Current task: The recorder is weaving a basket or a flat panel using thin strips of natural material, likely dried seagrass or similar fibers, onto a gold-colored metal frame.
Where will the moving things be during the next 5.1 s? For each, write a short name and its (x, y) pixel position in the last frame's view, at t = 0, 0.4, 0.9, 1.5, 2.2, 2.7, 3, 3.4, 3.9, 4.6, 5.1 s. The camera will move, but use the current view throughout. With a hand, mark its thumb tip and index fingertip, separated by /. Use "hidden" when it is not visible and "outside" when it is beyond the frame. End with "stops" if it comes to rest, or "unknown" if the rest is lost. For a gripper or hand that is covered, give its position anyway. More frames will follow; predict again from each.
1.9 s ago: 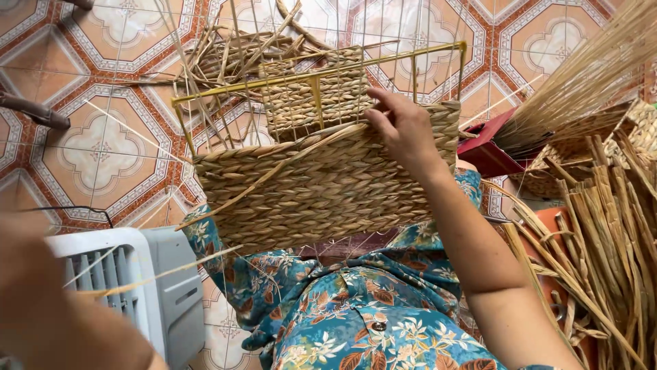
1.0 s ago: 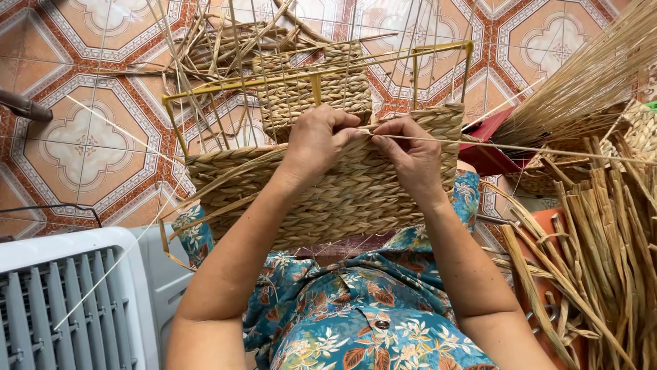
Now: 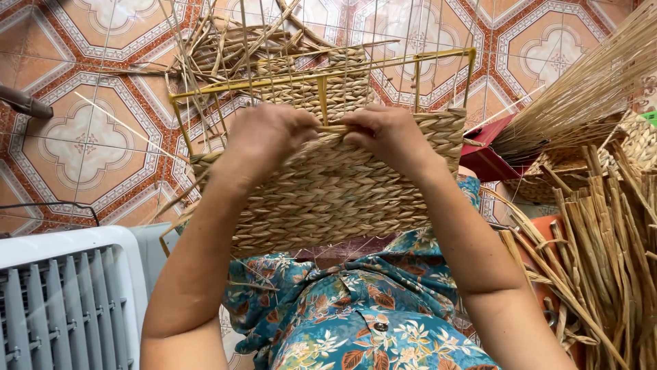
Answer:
thin dried seagrass strip: (205, 206) (207, 218) (211, 254) (212, 197) (197, 37) (200, 7) (224, 5) (295, 7) (401, 63) (250, 165) (205, 188)
left hand: (317, 140)/(319, 139) (335, 121)/(340, 122) (334, 117)/(341, 111) (306, 144)/(311, 131) (314, 141)/(309, 132) (307, 105)/(314, 88) (310, 106)/(315, 97) (311, 111)/(314, 98) (315, 135)/(313, 129) (210, 158)/(219, 157) (140, 216)/(170, 196)
right hand: (347, 135)/(344, 121) (352, 122)/(351, 112) (341, 122)/(339, 118) (362, 98)/(357, 100) (336, 115)/(343, 97) (330, 113)/(333, 113) (326, 120)/(326, 122) (329, 121)/(329, 120) (346, 119)/(342, 112) (471, 130)/(484, 123) (464, 130)/(460, 127)

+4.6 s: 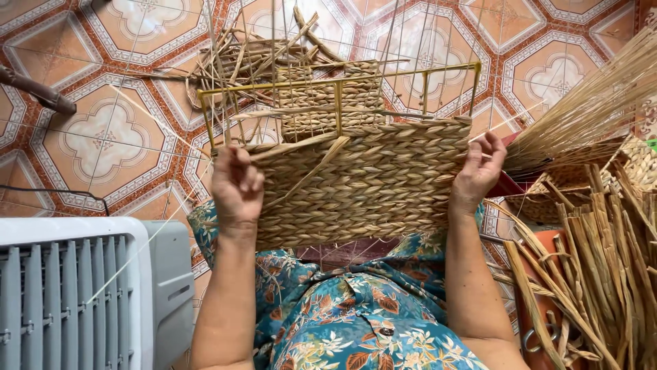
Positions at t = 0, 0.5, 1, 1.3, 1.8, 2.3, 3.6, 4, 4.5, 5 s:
thin dried seagrass strip: (277, 150) (230, 173) (208, 157) (208, 157) (208, 157) (208, 157) hidden hidden hidden hidden
left hand: (227, 151)/(236, 150) (155, 201)/(185, 185) (234, 213)/(226, 200) (232, 204)/(222, 192) (279, 309)/(293, 283) (361, 302)/(399, 270) (321, 118)/(324, 116) (300, 137)/(297, 111) (304, 159)/(294, 142) (307, 130)/(299, 125)
right hand: (480, 142)/(492, 135) (473, 141)/(469, 138) (480, 148)/(473, 150) (485, 147)/(474, 148) (477, 145)/(467, 148) (478, 145)/(468, 151) (340, 126)/(335, 120) (325, 136)/(316, 130) (334, 112)/(336, 103) (316, 135)/(314, 126)

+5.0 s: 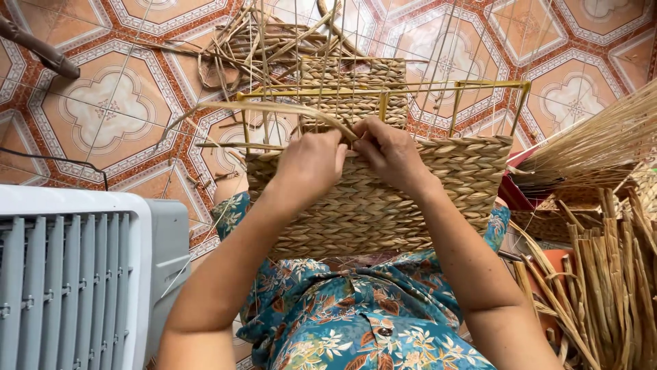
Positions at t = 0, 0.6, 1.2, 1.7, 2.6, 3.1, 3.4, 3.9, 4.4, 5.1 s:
woven basket on gold metal frame: (377, 183) (380, 182) (379, 181) (378, 181) (381, 183) (380, 179) (379, 179) (381, 173) (382, 172) (390, 178)
left hand: (351, 138)/(343, 131) (321, 110)/(335, 79) (336, 163)/(330, 145) (336, 162)/(338, 163) (335, 127)/(339, 128) (316, 151)/(305, 124) (304, 152)/(297, 146) (300, 151)/(295, 144) (299, 146)/(295, 143) (298, 154)/(296, 144)
right hand: (357, 142)/(356, 134) (355, 141)/(352, 132) (354, 136)/(356, 125) (353, 134)/(345, 124) (351, 134)/(351, 130) (341, 142)/(335, 135) (360, 161)/(347, 146) (375, 326)/(352, 321) (576, 175)/(564, 165) (601, 231)/(615, 235)

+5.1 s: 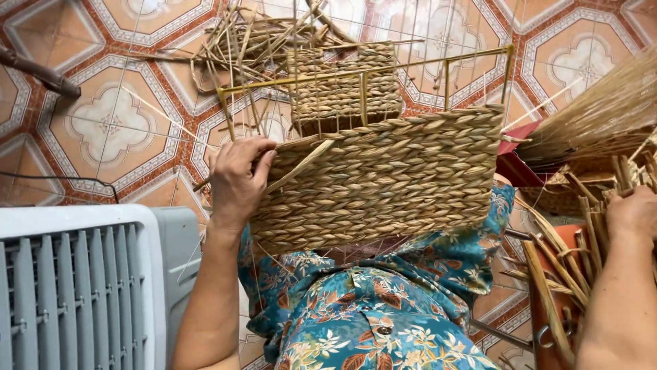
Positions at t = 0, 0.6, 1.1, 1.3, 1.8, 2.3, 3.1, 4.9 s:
woven basket on gold metal frame: (370, 166) (358, 163) (357, 165) (355, 164) (361, 167) (362, 179) (360, 185) (373, 157)
thick dried seagrass strip: (624, 195) (391, 134) (415, 209) (413, 223) (391, 215) (406, 232) (401, 247) (12, 189)
left hand: (273, 154)/(270, 144) (260, 154)/(257, 144) (279, 162)/(269, 150) (266, 155)/(261, 151) (257, 152)/(260, 149) (246, 170)/(247, 161) (249, 180)/(249, 169) outside
right hand: (607, 193)/(622, 196) (397, 139)/(399, 123) (273, 155)/(275, 143) (303, 164)/(293, 142) (500, 108)/(490, 107) (512, 109)/(494, 106) (490, 117)/(490, 114) (499, 105)/(489, 107)

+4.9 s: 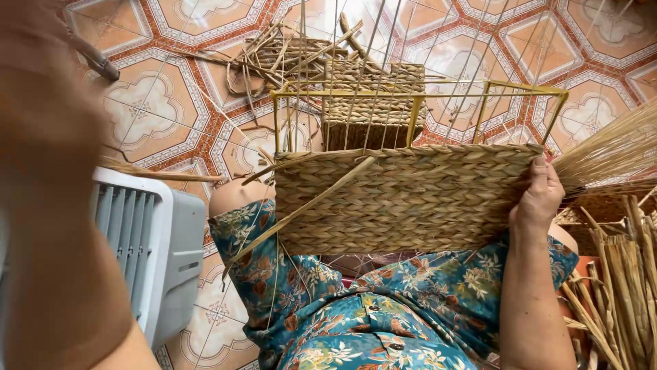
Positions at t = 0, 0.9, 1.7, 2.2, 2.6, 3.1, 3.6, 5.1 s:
thick dried seagrass strip: (149, 173) (235, 212) (226, 200) (172, 254) (202, 240) (276, 202) (264, 238) (225, 142)
left hand: (151, 55)/(160, 56) (360, 156)/(359, 149) (366, 165)/(364, 158) (330, 162)/(334, 154) (343, 146)/(336, 146) (325, 93)/(337, 127) (150, 125)/(213, 71) (322, 139)/(323, 145)
right hand: (541, 158)/(530, 158) (381, 143)/(383, 140) (384, 139)/(386, 136) (374, 138)/(375, 135) (358, 148)/(359, 144) (362, 142)/(358, 138) (350, 144)/(348, 145) (343, 143)/(346, 135)

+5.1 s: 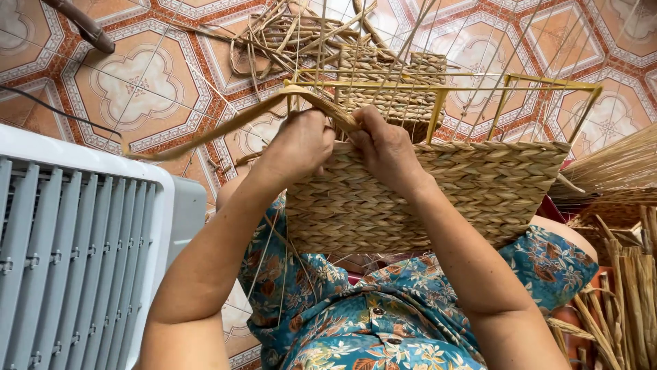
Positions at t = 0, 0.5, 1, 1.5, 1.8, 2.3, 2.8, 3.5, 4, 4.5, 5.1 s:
thick dried seagrass strip: (231, 124) (192, 172) (170, 167) (166, 153) (187, 157) (206, 156) (201, 186) (204, 199) (168, 154) (220, 90) (112, 76)
left hand: (333, 127)/(333, 133) (320, 97)/(340, 114) (315, 144)/(294, 107) (322, 164)/(310, 147) (297, 154)/(293, 158) (325, 126)/(323, 136) (288, 110)/(284, 44) (298, 150)/(293, 134) (287, 150)/(284, 135) (302, 128)/(312, 122) (217, 85)/(261, 79)
right hand: (354, 132)/(358, 124) (349, 128)/(347, 132) (345, 138)/(346, 127) (358, 122)/(360, 113) (332, 156)/(326, 139) (339, 133)/(339, 124) (332, 132)/(330, 130) (328, 128)/(333, 122) (309, 154)/(306, 133) (320, 132)/(323, 120) (313, 131)/(310, 127)

